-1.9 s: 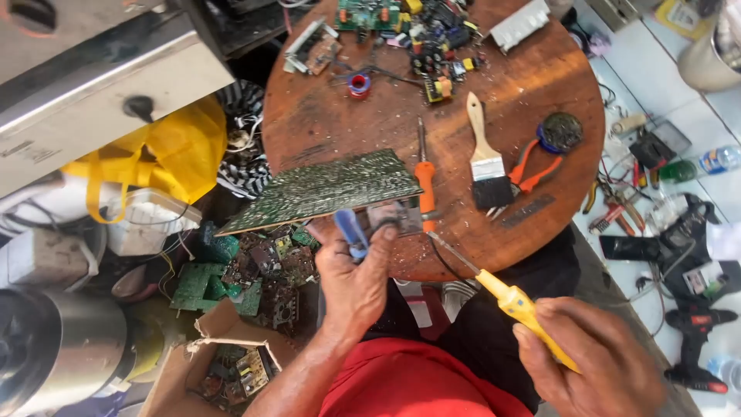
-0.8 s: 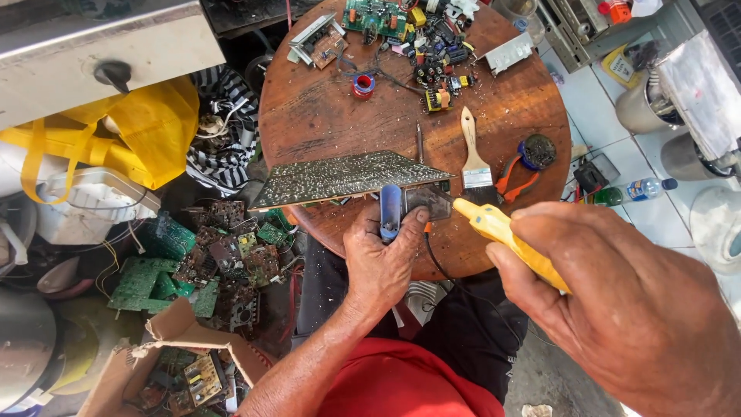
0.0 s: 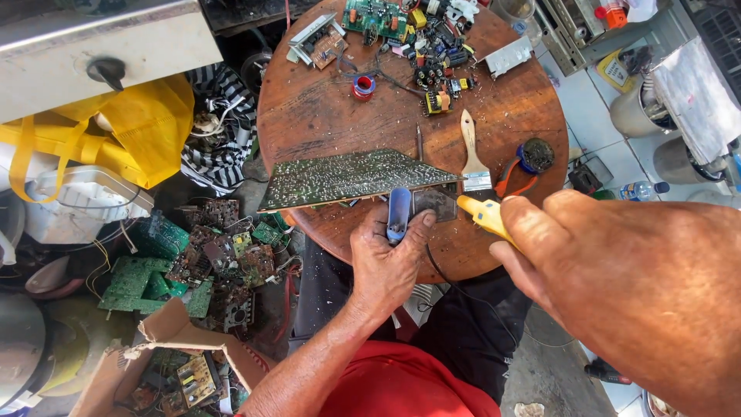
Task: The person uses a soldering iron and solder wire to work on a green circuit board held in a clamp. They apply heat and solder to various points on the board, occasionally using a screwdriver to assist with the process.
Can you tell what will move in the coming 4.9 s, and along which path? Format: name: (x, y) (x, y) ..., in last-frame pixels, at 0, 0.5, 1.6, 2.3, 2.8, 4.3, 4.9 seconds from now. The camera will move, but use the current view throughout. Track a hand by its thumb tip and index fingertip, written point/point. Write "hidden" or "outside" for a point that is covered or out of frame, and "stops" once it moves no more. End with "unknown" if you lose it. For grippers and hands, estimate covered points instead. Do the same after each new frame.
large green circuit board: (353, 178) (350, 180) (350, 177) (336, 165) (318, 156) (338, 154) (334, 139)
yellow screwdriver: (486, 215) (477, 221) (461, 249) (490, 275) (464, 250) (413, 256) (406, 260)
blue and silver desoldering pump: (398, 217) (397, 217) (388, 218) (363, 218) (281, 230) (272, 233) (298, 226)
left hand: (428, 214)/(420, 217) (427, 216)/(409, 247) (418, 214)/(423, 219) (395, 211)/(395, 209) (300, 210)/(300, 219) (289, 220)/(296, 213) (338, 227)/(317, 224)
right hand: (492, 252)/(537, 237) (509, 249)/(494, 224) (458, 290)/(468, 243) (515, 311)/(513, 301) (485, 277)/(489, 241) (431, 290)/(429, 245) (415, 285)/(419, 251)

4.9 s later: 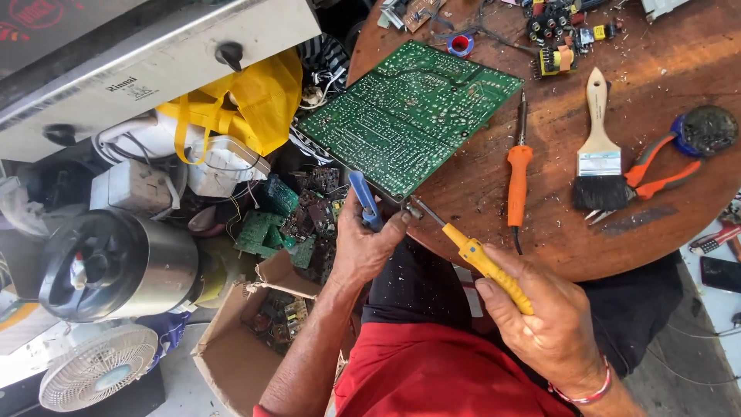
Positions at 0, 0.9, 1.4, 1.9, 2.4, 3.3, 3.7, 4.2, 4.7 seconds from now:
large green circuit board: (410, 116) (392, 87) (384, 90) (363, 126) (374, 132) (387, 139) (388, 141) (397, 139) (398, 140)
yellow screwdriver: (475, 255) (468, 238) (465, 242) (529, 248) (531, 248) (550, 254) (549, 256) (552, 256) (535, 240)
blue and silver desoldering pump: (367, 205) (328, 187) (329, 200) (378, 178) (396, 188) (407, 198) (408, 205) (410, 207) (418, 206)
left hand: (407, 210)/(386, 204) (353, 175)/(352, 184) (356, 181)/(355, 172) (428, 163)/(397, 163) (450, 174)/(434, 183) (463, 187)/(444, 209) (462, 193)/(453, 204) (462, 199)/(446, 225) (466, 198)/(460, 220)
right hand: (482, 285)/(492, 247) (485, 274)/(493, 243) (479, 277)/(492, 245) (539, 289)/(558, 252) (539, 283)/(553, 252) (561, 291)/(577, 260) (560, 285)/(580, 267) (555, 291)/(568, 262) (532, 288)/(543, 239)

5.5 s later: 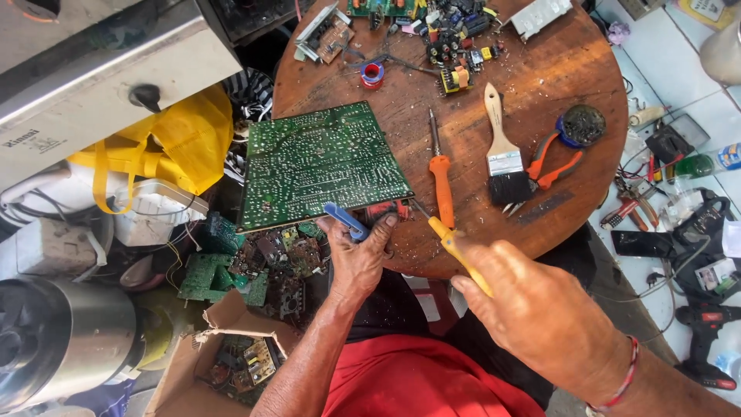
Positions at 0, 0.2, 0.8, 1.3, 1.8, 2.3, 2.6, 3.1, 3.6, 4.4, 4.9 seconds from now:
large green circuit board: (321, 163) (320, 162) (325, 159) (318, 157) (320, 158) (317, 156) (308, 150) (309, 162) (356, 139) (370, 124) (368, 126)
yellow screwdriver: (453, 243) (444, 243) (436, 254) (407, 261) (410, 264) (409, 265) (404, 266) (407, 257) (394, 272) (406, 262) (406, 267)
blue and silver desoldering pump: (353, 226) (352, 224) (355, 225) (355, 233) (365, 240) (347, 254) (349, 260) (224, 200) (273, 122) (397, 234) (403, 212)
left hand: (393, 217)/(387, 236) (392, 214)/(380, 243) (392, 213)/(382, 215) (373, 233)/(358, 254) (373, 237)/(368, 232) (359, 253)/(354, 261) (359, 247)/(380, 257) (255, 198)/(252, 198) (301, 141)/(299, 111) (400, 230)/(399, 188) (419, 248)/(403, 166)
right hand: (457, 286)/(456, 243) (453, 282)/(446, 242) (447, 297)/(442, 247) (417, 301)/(421, 263) (419, 301)/(419, 268) (416, 300)/(421, 280) (411, 300)/(417, 282) (414, 288)/(413, 270) (386, 300)/(384, 290) (397, 293)/(398, 277) (398, 298)/(406, 284)

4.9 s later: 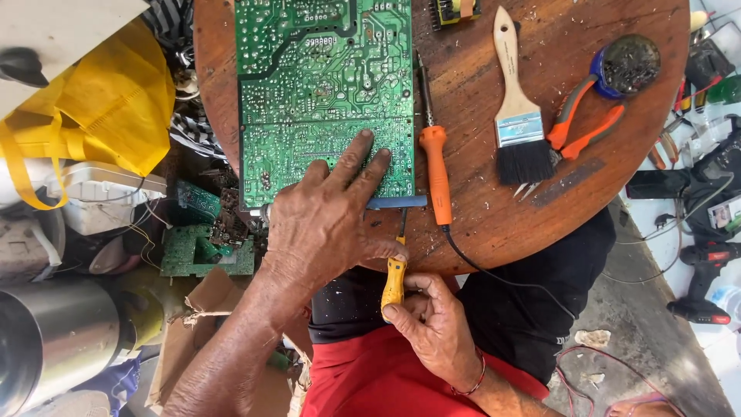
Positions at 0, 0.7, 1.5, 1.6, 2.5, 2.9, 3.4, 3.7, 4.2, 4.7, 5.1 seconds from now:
large green circuit board: (328, 98) (330, 95) (330, 95) (330, 96) (318, 99) (313, 74) (320, 60) (326, 57) (334, 54) (323, 53) (315, 54)
yellow screwdriver: (396, 269) (399, 267) (398, 257) (397, 257) (437, 298) (505, 254) (510, 229) (514, 210) (524, 212) (505, 205) (481, 212)
blue and silver desoldering pump: (388, 203) (393, 203) (528, 97) stops
left hand: (409, 258)/(383, 152) (411, 259)/(387, 151) (412, 251)/(395, 144) (413, 251)/(394, 143) (368, 190)/(391, 139) (397, 163)/(398, 89) (391, 149)/(389, 96) (390, 145)/(390, 91) (389, 136)/(379, 97) (389, 140)/(387, 89) (405, 138)/(403, 73)
right hand: (388, 310)/(397, 288) (417, 208)/(413, 198) (564, 170)/(589, 139) (499, 243)/(496, 239) (440, 334)/(454, 287) (506, 301)/(526, 261) (537, 261)/(546, 241) (546, 248)/(552, 219) (574, 255)/(577, 210) (551, 252)/(550, 209) (534, 284)/(509, 233)

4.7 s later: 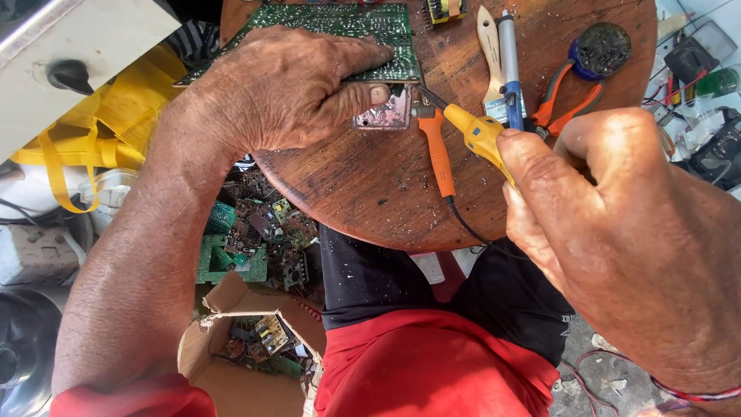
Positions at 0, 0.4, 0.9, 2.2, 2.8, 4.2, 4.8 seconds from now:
large green circuit board: (330, 27) (325, 33) (327, 77) (329, 69) (320, 66) (325, 77) (308, 67)
yellow screwdriver: (483, 136) (461, 134) (430, 222) (414, 235) (413, 227) (432, 219) (465, 163)
left hand: (385, 94)/(383, 61) (399, 97)/(397, 50) (385, 173)/(390, 116) (417, 212)/(381, 117) (411, 208)/(381, 114) (358, 174)/(376, 126) (391, 129)/(380, 85)
right hand: (525, 173)/(518, 131) (510, 193)/(484, 149) (432, 270)/(440, 227) (412, 282)/(425, 249) (410, 259)/(423, 237) (437, 251)/(434, 225) (471, 183)/(477, 168)

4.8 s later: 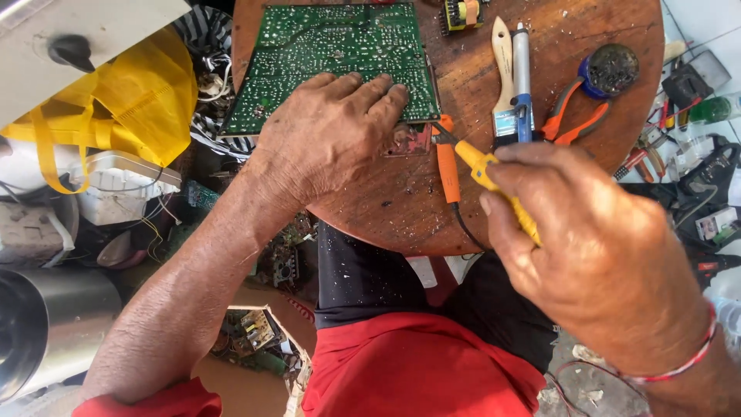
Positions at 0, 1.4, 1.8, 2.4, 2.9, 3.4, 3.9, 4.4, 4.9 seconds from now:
large green circuit board: (336, 63) (339, 87) (331, 85) (331, 85) (306, 99) (320, 104) (320, 102) (309, 89) (308, 85)
yellow screwdriver: (485, 170) (414, 243) (401, 245) (372, 236) (337, 245) (306, 270) (268, 247) (274, 204) (268, 222)
left hand: (408, 131)/(399, 87) (380, 177)/(391, 147) (388, 235)/(371, 204) (372, 241)/(376, 229) (340, 246)/(345, 232) (292, 277)/(311, 259) (276, 260)/(247, 208) (267, 236)/(265, 181) (280, 231)/(260, 234)
right hand: (489, 191)/(497, 176) (419, 261)/(411, 232) (393, 265)/(406, 234) (435, 75)/(439, 59) (360, 90)/(380, 41) (377, 91)/(377, 71) (356, 84)/(373, 72) (345, 159)/(314, 130) (311, 135)/(305, 149)

